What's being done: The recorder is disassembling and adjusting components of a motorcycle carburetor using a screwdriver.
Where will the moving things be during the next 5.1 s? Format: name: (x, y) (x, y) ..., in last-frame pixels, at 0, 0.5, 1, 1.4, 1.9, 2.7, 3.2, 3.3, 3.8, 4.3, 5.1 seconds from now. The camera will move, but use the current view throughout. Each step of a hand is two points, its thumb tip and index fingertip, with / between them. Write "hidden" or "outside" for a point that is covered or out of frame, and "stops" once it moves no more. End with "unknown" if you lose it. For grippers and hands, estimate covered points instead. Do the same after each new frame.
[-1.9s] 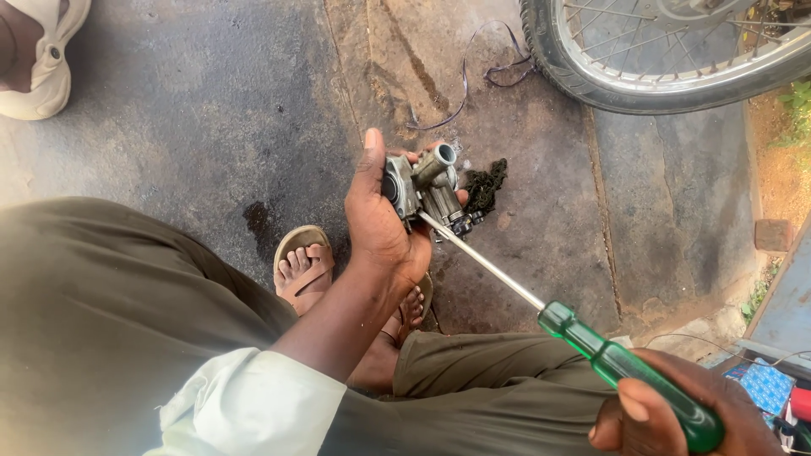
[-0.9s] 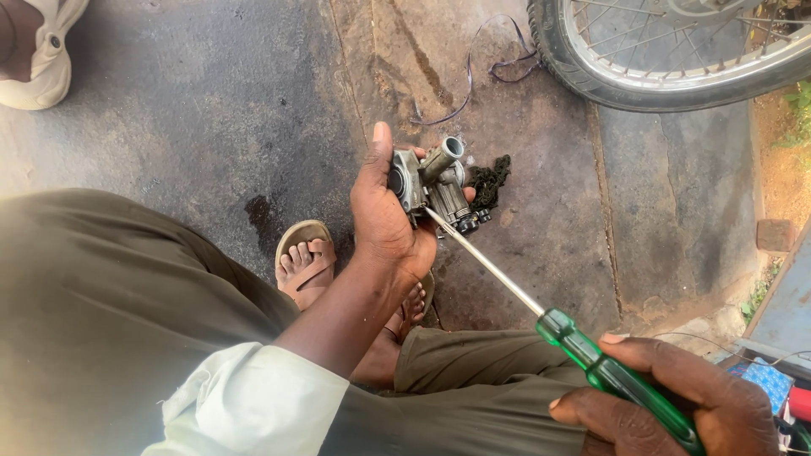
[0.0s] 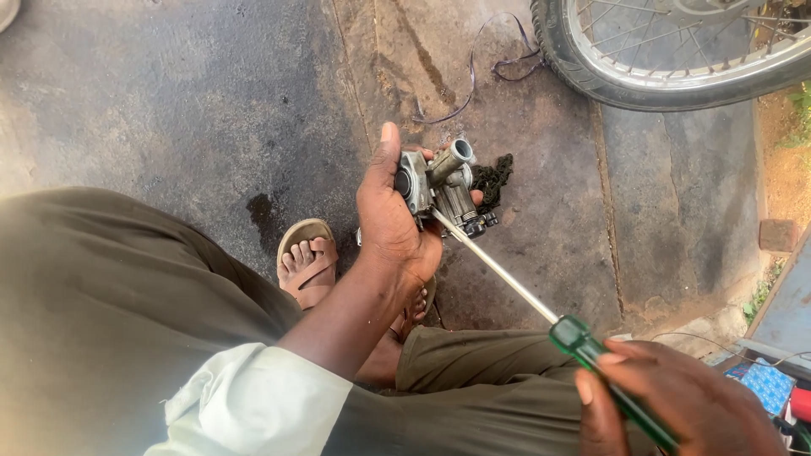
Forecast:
metal motorcycle carburetor: (440, 189) (445, 189) (445, 190) (451, 193) (451, 195) (395, 153) (415, 187) (424, 194) (426, 207) (436, 213) (443, 217)
green-handled screwdriver: (566, 333) (573, 335) (542, 354) (551, 352) (523, 280) (505, 232) (478, 237) (467, 237) (513, 247) (499, 246) (558, 267)
left hand: (382, 128)/(425, 156) (387, 129)/(428, 157) (390, 129)/(429, 156) (394, 132)/(432, 158) (408, 135)/(441, 160) (395, 91)/(411, 95) (408, 145)/(405, 155) (415, 151)/(416, 162) (430, 185)/(416, 162) (446, 170)/(421, 171) (442, 167)/(434, 181)
right hand: (583, 385)/(603, 365) (603, 381)/(625, 357) (558, 441)/(558, 421) (584, 437)/(585, 433) unknown

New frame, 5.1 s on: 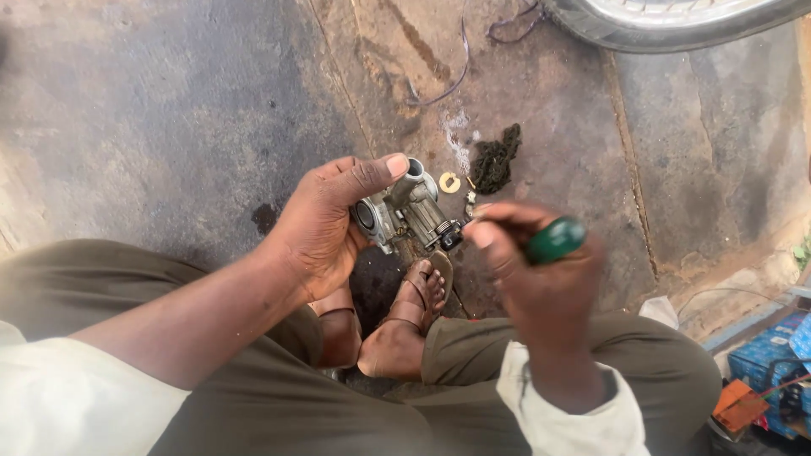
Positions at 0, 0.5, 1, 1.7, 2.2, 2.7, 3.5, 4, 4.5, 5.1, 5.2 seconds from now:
metal motorcycle carburetor: (405, 213) (412, 213) (423, 213) (419, 229) (421, 227) (429, 234) (431, 231) (431, 230) (426, 231) (396, 184) (388, 149)
green-handled screwdriver: (532, 251) (487, 286) (490, 287) (562, 240) (575, 268) (589, 299) (601, 299) (590, 297) (580, 293) (538, 267) (518, 252)
left hand: (394, 161)/(394, 174) (420, 206)/(406, 190) (428, 222)/(413, 202) (413, 201)/(410, 201) (417, 193)/(413, 206) (428, 207)/(418, 212) (430, 208)/(422, 205) (429, 205)/(423, 202) (423, 209)/(416, 210) (395, 174)/(386, 160) (383, 156)/(373, 126)
right hand: (482, 224)/(489, 212) (425, 262)/(439, 235) (423, 269)/(439, 233) (535, 234)/(552, 215) unknown

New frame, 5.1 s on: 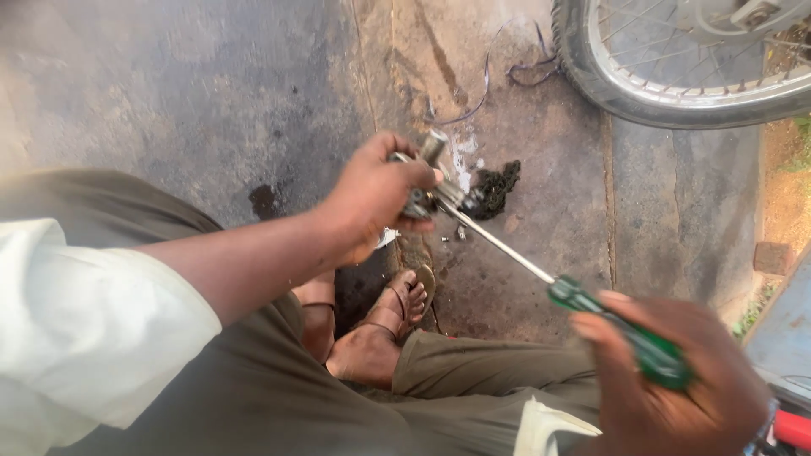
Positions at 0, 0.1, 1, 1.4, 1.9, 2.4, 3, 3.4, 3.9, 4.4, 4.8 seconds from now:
metal motorcycle carburetor: (428, 185) (430, 149) (444, 86) (463, 99) (453, 97) (443, 98) (447, 98) (448, 97) (448, 100) (434, 95) (447, 94)
green-handled screwdriver: (561, 289) (545, 269) (464, 246) (461, 249) (472, 250) (446, 236) (471, 244) (432, 236) (429, 250) (437, 247) (434, 243)
left hand: (431, 175)/(422, 160) (425, 154)/(419, 124) (440, 32)/(411, 46) (462, 66)/(432, 62) (445, 60)/(421, 58) (433, 48)/(407, 61) (434, 54)/(413, 48) (437, 53)/(413, 48) (438, 58)/(416, 51) (419, 45)/(394, 46) (432, 44)/(409, 43)
right hand: (593, 311)/(620, 296) (550, 300)/(579, 273) (483, 274)/(484, 247) (460, 280)/(474, 262) (477, 281)/(484, 268) (464, 266)/(457, 255) (477, 280)/(486, 265) (441, 269)/(438, 261) (441, 270)/(420, 267) (434, 288)/(441, 258) (471, 263)/(427, 273)

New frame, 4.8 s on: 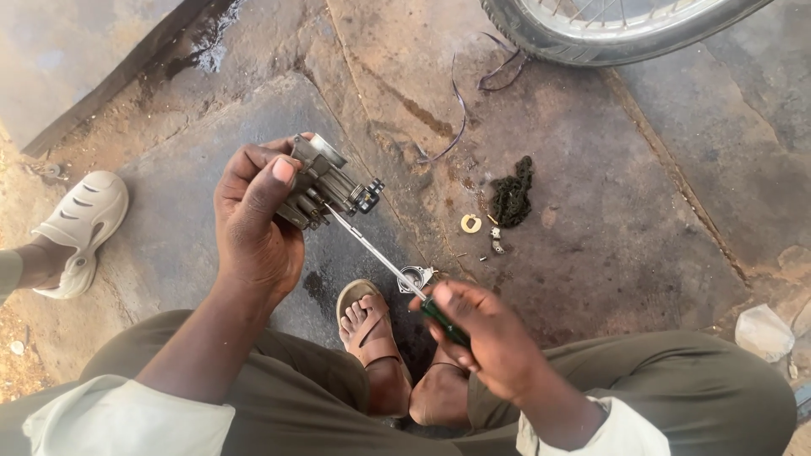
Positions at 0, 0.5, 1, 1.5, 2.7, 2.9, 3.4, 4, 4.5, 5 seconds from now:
green-handled screwdriver: (411, 285) (410, 274) (409, 264) (404, 282) (403, 280) (412, 271) (410, 279) (426, 275) (439, 285) (432, 275)
left hand: (280, 168)/(279, 170) (270, 163)/(275, 174) (268, 155)/(272, 167) (278, 164)/(280, 164) (268, 158)/(267, 165) (282, 161)/(278, 171) (282, 166)/(284, 170) (344, 197)/(302, 170) (356, 213)/(323, 200) (334, 209)/(302, 197)
right hand: (446, 290)/(420, 312) (426, 309)/(437, 288) (427, 297)/(436, 270) (438, 289)/(418, 317) (439, 299)/(421, 303) (422, 306)/(434, 281) (420, 309)/(431, 289) (448, 302)/(446, 281) (465, 287)/(443, 278) (453, 296)/(445, 276)

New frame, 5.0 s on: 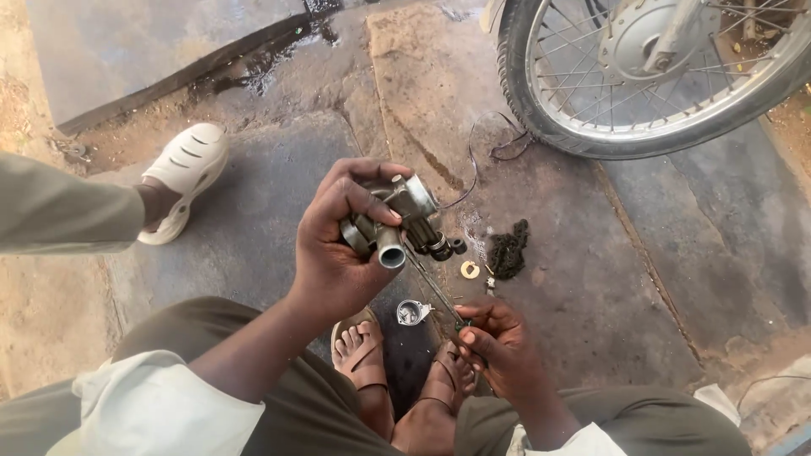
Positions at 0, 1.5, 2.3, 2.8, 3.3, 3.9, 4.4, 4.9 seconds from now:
metal motorcycle carburetor: (398, 222) (373, 209) (367, 209) (365, 208) (367, 208) (370, 211) (378, 207) (404, 256)
green-handled screwdriver: (450, 310) (471, 312) (455, 305) (452, 301) (457, 298) (467, 299) (464, 306) (472, 328)
left hand: (412, 237)/(389, 222) (367, 218)/(348, 197) (366, 216)/(346, 196) (363, 212)/(345, 194) (366, 211)/(347, 195) (353, 206)/(342, 194) (372, 229)/(354, 198) (425, 272)/(399, 254)
right hand: (469, 333)/(462, 313) (494, 342)/(497, 312) (496, 332)/(472, 309) (486, 330)/(471, 303) (488, 331)/(478, 306) (487, 329)/(487, 303) (487, 338)/(488, 311) (500, 334)/(482, 327)

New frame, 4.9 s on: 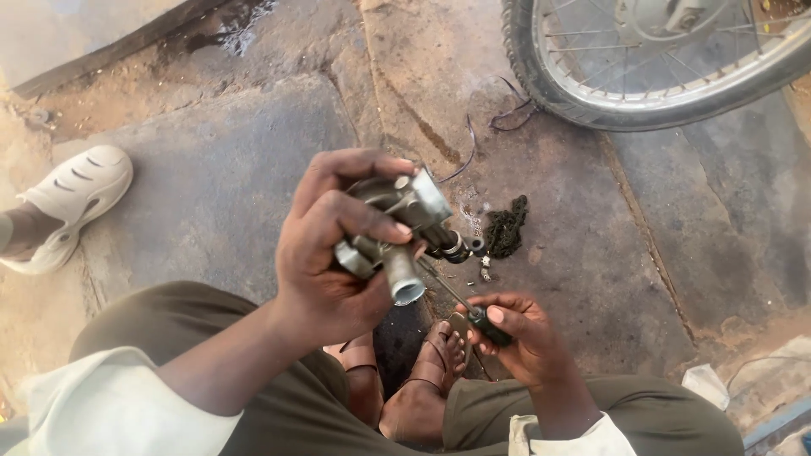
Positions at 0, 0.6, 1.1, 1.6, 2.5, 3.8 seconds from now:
metal motorcycle carburetor: (399, 228) (385, 214) (373, 199) (373, 197) (369, 200) (364, 198)
green-handled screwdriver: (466, 305) (470, 292) (458, 292) (456, 290) (446, 294) (439, 298)
left hand: (423, 246)/(394, 226) (371, 251)/(372, 223) (352, 236)/(357, 206) (356, 231)/(358, 206) (348, 234)/(355, 207) (352, 224)/(351, 203)
right hand: (496, 311)/(478, 304) (502, 298)/(491, 290) (490, 316)/(480, 297) (472, 324)/(485, 299) (472, 316)/(461, 314) (465, 317)/(444, 323)

